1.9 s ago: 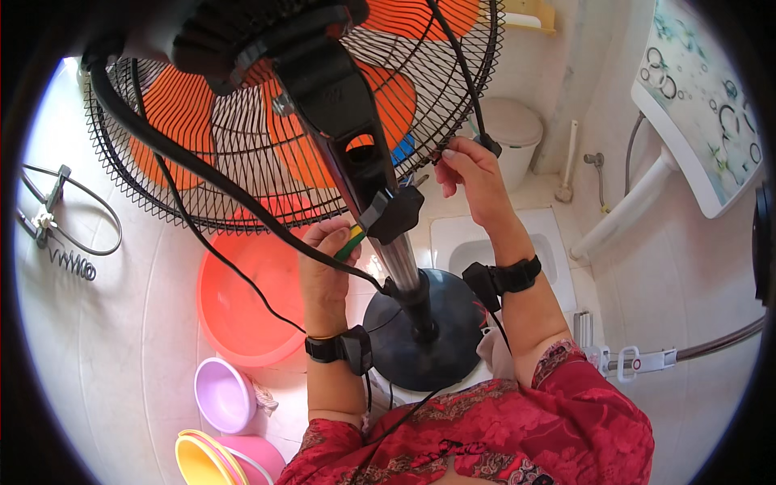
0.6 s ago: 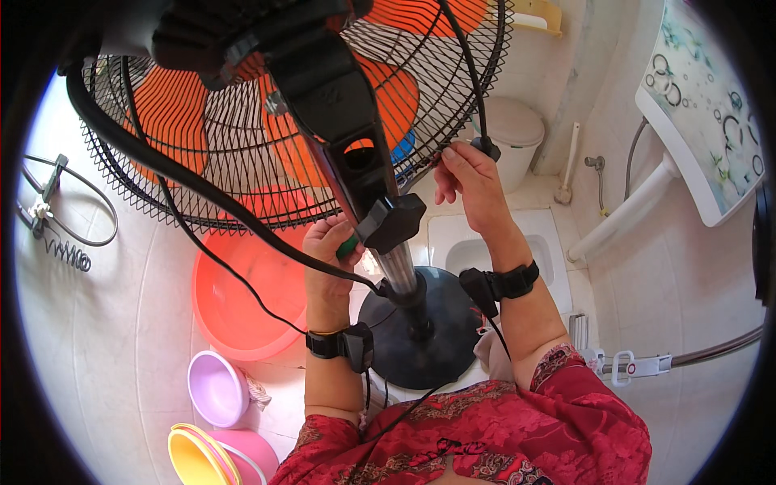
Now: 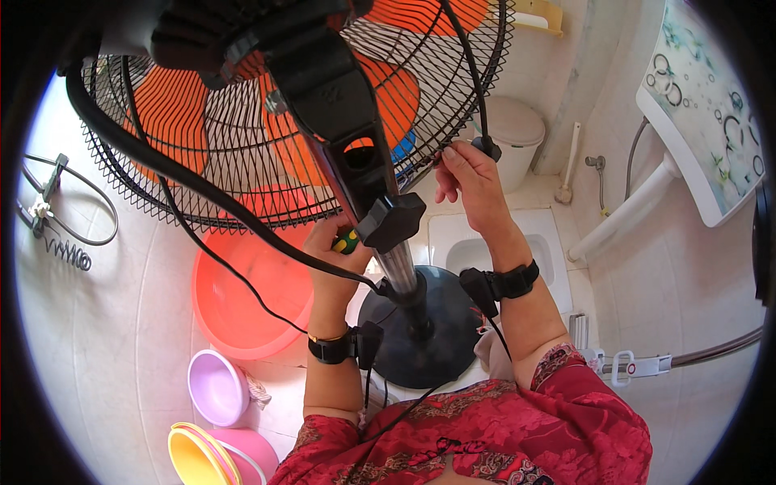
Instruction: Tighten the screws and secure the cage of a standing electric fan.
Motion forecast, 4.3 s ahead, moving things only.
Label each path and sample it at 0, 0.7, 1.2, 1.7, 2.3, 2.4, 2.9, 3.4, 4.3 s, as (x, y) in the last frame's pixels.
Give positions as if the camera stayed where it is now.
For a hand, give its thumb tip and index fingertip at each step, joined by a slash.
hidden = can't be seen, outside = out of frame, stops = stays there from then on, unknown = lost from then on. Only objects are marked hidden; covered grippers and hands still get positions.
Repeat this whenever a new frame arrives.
black standing fan with orange blades: (352, 160) (353, 161) (365, 153) (355, 158) (374, 154) (372, 156) stops
green and yellow screwdriver: (360, 229) (359, 229) (365, 224) (360, 228) (381, 242) (380, 246) (366, 223) (359, 223) (377, 247)
left hand: (365, 230)/(354, 221) (366, 227)/(353, 223) (365, 229)/(356, 218) (367, 226)/(354, 220) (372, 217)/(382, 223) (374, 219)/(383, 228) (369, 228)/(361, 215) (364, 219)/(357, 213) (378, 224)/(393, 235)

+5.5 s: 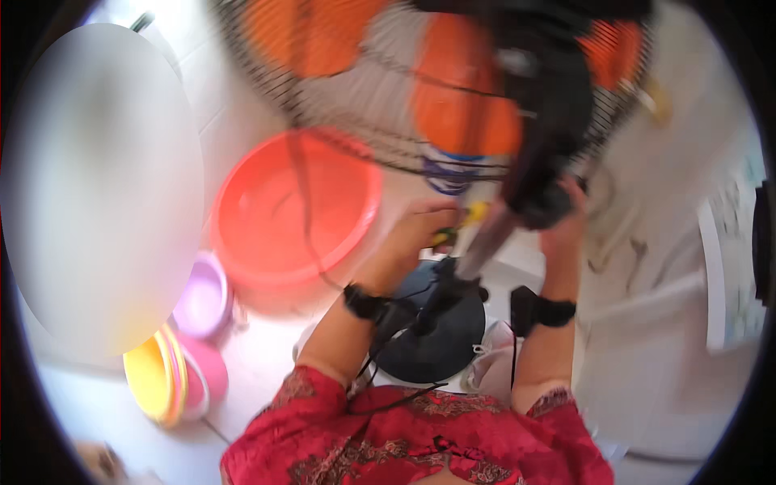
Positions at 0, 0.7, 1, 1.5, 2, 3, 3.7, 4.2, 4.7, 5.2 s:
black standing fan with orange blades: (533, 176) (565, 142) (567, 145) (565, 149) (567, 148) (566, 131) (585, 150) (608, 171) (622, 174) (630, 203)
green and yellow screwdriver: (470, 216) (236, 309) (179, 360) hidden hidden hidden hidden hidden hidden hidden
left hand: (460, 213)/(464, 220) (232, 313)/(241, 316) (172, 357)/(175, 356) (162, 353)/(168, 354) (165, 355)/(169, 354) (260, 347)/(263, 347) (273, 346)/(275, 347) (262, 321)/(264, 324) (218, 307)/(227, 300) (216, 309)/(224, 308)
right hand: (557, 179)/(545, 173) (541, 199)/(525, 192) (520, 226)/(504, 218) (476, 232)/(488, 224) (480, 226)/(496, 219) (495, 218)/(503, 215) (521, 222)/(523, 220) (542, 232)/(543, 231) (542, 240)/(558, 228) (560, 243)/(550, 236)

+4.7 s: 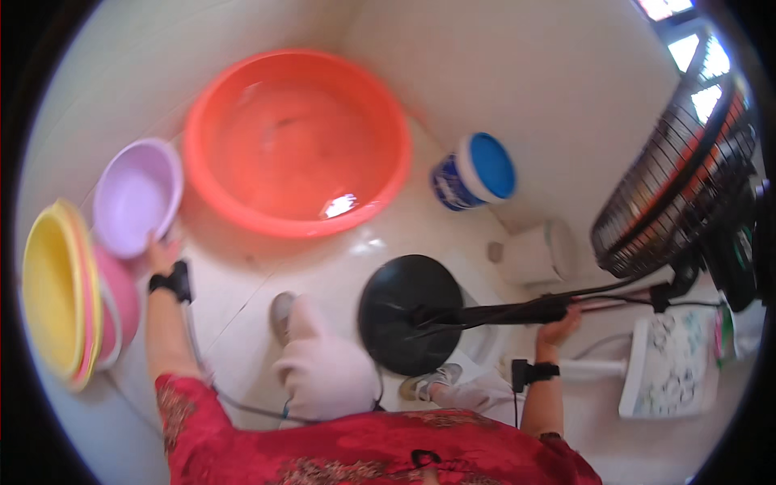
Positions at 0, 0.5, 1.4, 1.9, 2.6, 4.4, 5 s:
black standing fan with orange blades: (637, 297) (640, 321) (639, 314) (641, 311) (633, 315) (634, 321) (634, 326)
small purple basin: (137, 198) (147, 191) (166, 194) (165, 184) (272, 131) (374, 147) (376, 140)
left hand: (159, 226)/(171, 219) (151, 223)/(158, 224) (182, 240)/(185, 239) (179, 240)/(178, 240) (229, 205)/(231, 203) (350, 181)/(347, 180) (345, 187)/(344, 186)
right hand: (565, 307)/(573, 302) (585, 320)/(573, 308) (593, 321)/(586, 307) (594, 319)/(585, 306) (592, 321)/(582, 307) stops

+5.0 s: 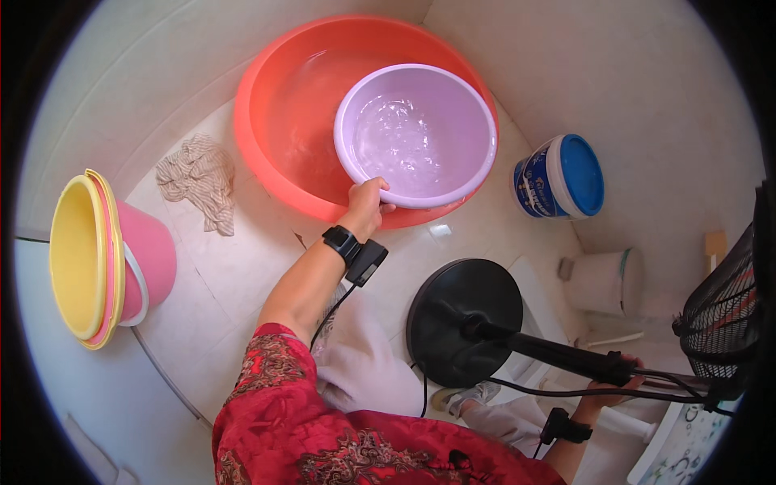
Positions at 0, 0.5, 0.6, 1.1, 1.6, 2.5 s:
black standing fan with orange blades: (683, 384) (675, 368) (675, 367) (673, 365) (675, 361) (690, 314)
small purple basin: (415, 136) (429, 218) (429, 242) (418, 292) (405, 289) (400, 295)
left hand: (386, 184)/(385, 181) (352, 252)/(357, 246) (352, 267)/(357, 262) (356, 300)/(359, 293) (347, 292)/(351, 283) (345, 299)/(348, 293)
right hand: (643, 376)/(637, 356) (643, 364)/(639, 346) (643, 364)/(637, 345) (645, 364)/(638, 345) (641, 352)/(642, 345) (654, 316)/(647, 302)

